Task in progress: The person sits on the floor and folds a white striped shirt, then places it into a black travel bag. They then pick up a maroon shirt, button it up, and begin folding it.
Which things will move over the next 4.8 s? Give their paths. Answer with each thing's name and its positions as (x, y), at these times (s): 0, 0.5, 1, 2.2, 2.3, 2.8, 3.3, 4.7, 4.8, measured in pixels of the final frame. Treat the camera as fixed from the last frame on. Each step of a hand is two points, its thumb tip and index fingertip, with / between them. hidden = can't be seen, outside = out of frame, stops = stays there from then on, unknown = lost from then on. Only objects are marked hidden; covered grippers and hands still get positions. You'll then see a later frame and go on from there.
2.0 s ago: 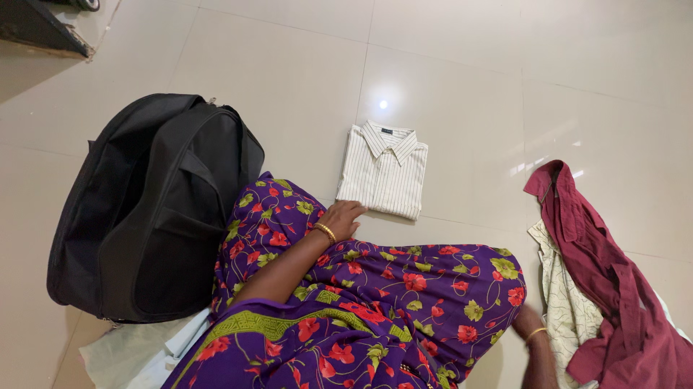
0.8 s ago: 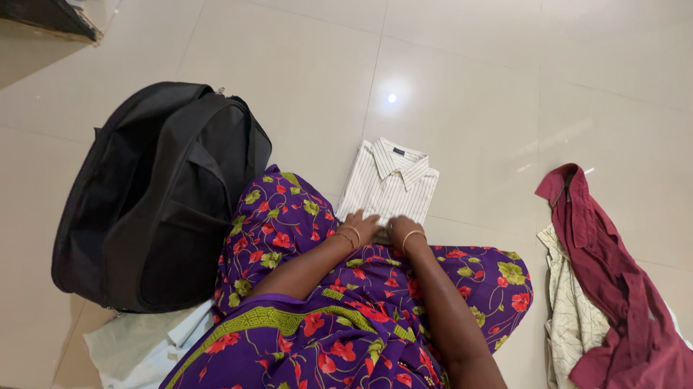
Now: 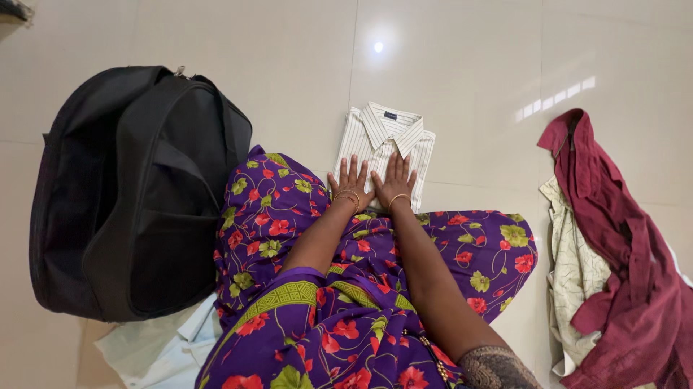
left hand: (376, 191)/(365, 162) (378, 193)/(365, 163) (376, 190)/(367, 159) (368, 177)/(362, 154) (367, 175)/(362, 153) (385, 165)/(380, 143) (380, 130)/(372, 103) (394, 169)/(380, 143) (389, 168)/(374, 145)
right hand: (373, 173)/(395, 155) (401, 160)/(427, 147) (379, 168)/(404, 152) (371, 174)/(396, 155) (370, 174)/(397, 156) (374, 178)/(401, 152) (367, 175)/(405, 148) (381, 176)/(403, 148) (380, 178)/(403, 150)

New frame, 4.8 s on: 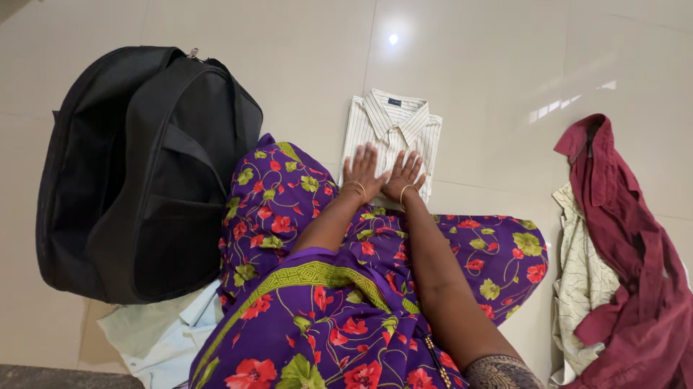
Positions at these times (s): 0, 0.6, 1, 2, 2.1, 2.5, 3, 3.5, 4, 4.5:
left hand: (387, 171)/(373, 146) (386, 179)/(372, 148) (386, 189)/(374, 155) (389, 193)/(375, 152) (386, 192)/(374, 152) (388, 192)/(373, 150) (380, 190)/(373, 152) (379, 178)/(382, 146) (378, 163)/(374, 136) (376, 159)/(372, 131)
right hand: (378, 180)/(403, 152) (387, 167)/(403, 150) (390, 157)/(406, 144) (402, 148)/(421, 133) (390, 156)/(408, 140) (415, 157)/(438, 147) (381, 157)/(406, 142) (380, 168)/(384, 150) (380, 162)/(393, 150) (376, 163)/(393, 149)

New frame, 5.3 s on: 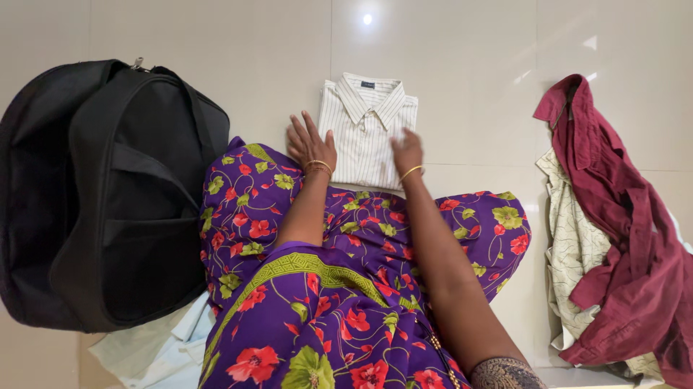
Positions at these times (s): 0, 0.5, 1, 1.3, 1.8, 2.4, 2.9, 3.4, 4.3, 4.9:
white striped shirt: (365, 132) (369, 131) (371, 133) (373, 138) (333, 176) (259, 238) (269, 236) (206, 249) (75, 199) (149, 184)
black travel bag: (106, 194) (106, 194) (106, 194) (106, 194) (106, 194) (106, 194) (106, 194) (106, 194) (159, 187) (136, 190)
left hand: (332, 133)/(303, 111) (338, 137)/(316, 122) (339, 130)/(331, 116) (339, 132)/(340, 109) (335, 187)/(327, 153) (262, 247)/(257, 215) (274, 237)/(261, 216) (198, 258)/(195, 230) (62, 187)/(66, 179) (152, 171)/(149, 166)
right hand: (391, 142)/(403, 132) (402, 142)/(416, 141) (406, 137)/(405, 137) (399, 147)/(408, 118) (343, 195)/(341, 146) (277, 262)/(256, 218) (289, 294)/(277, 271) (288, 224)/(260, 216) (228, 241)/(195, 234) (233, 242)/(206, 240)

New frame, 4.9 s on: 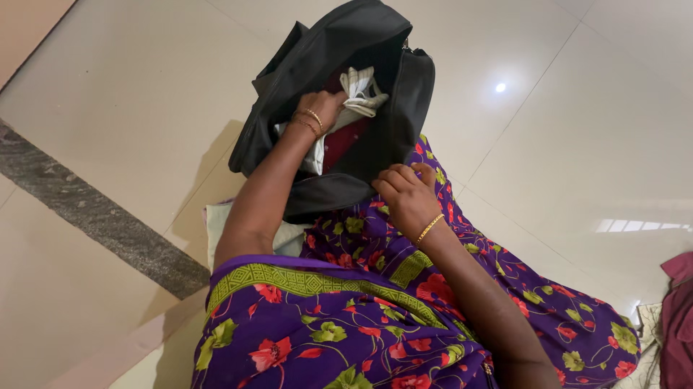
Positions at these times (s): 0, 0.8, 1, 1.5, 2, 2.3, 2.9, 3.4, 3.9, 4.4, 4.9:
white striped shirt: (338, 115) (329, 118) (329, 117) (328, 116) (331, 117) (325, 115) (321, 116) (324, 116) (322, 125) stops
black travel bag: (334, 113) (333, 113) (330, 111) (335, 110) (334, 116) (329, 115) (325, 117) (318, 119) stops
left hand: (344, 105)/(343, 101) (375, 135)/(370, 95) (375, 136)/(365, 90) (368, 136)/(363, 90) (327, 170)/(320, 115) (323, 175)/(321, 114) (303, 175)/(313, 124) (304, 172)/(310, 124) (354, 130)/(343, 79) (364, 135)/(358, 75) (328, 155)/(323, 104)
right hand: (391, 197)/(375, 182) (390, 195)/(375, 186) (389, 200)/(373, 189) (389, 197)/(373, 192) (389, 199)/(372, 189) (388, 201)/(369, 191) (382, 201)/(366, 191) (378, 212)/(367, 192) (540, 297)/(556, 282) (521, 291)/(528, 284) (508, 283)/(513, 275)

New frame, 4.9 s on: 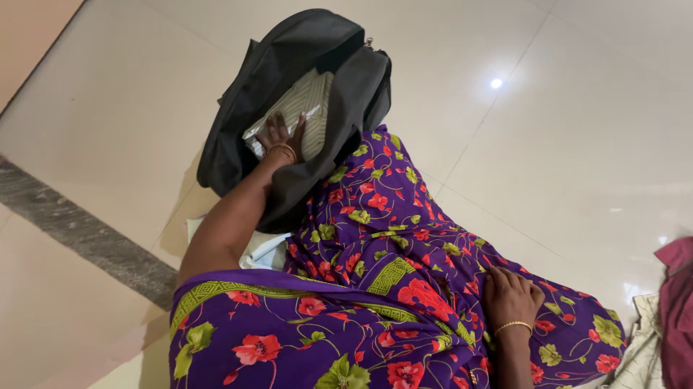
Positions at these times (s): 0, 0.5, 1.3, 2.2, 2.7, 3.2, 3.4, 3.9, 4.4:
maroon shirt: (676, 313) (676, 313) (676, 313) (676, 313) (676, 313) outside outside outside outside
left hand: (310, 162)/(302, 113) (301, 170)/(288, 129) (271, 122)/(253, 112) (449, 238)/(454, 186) (438, 235)/(448, 182) (437, 225)/(454, 180) stops
right hand: (489, 276)/(493, 268) (483, 277)/(485, 270) (482, 281)/(484, 274) (486, 283)/(490, 274) (578, 272)/(583, 262) (684, 319)/outside (677, 325)/outside (675, 323)/outside (686, 326)/outside

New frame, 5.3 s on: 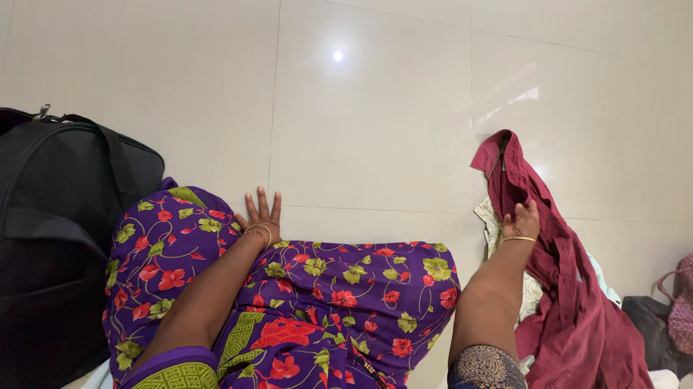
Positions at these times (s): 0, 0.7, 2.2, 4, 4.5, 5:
maroon shirt: (561, 272) (560, 262) (362, 208) hidden (338, 212) (304, 192)
left hand: (286, 245)/(278, 193) (286, 241)/(277, 193) (273, 193)/(274, 186) unknown
right hand: (519, 199)/(535, 191) (485, 149)/(525, 117) (408, 160)/(414, 163) unknown

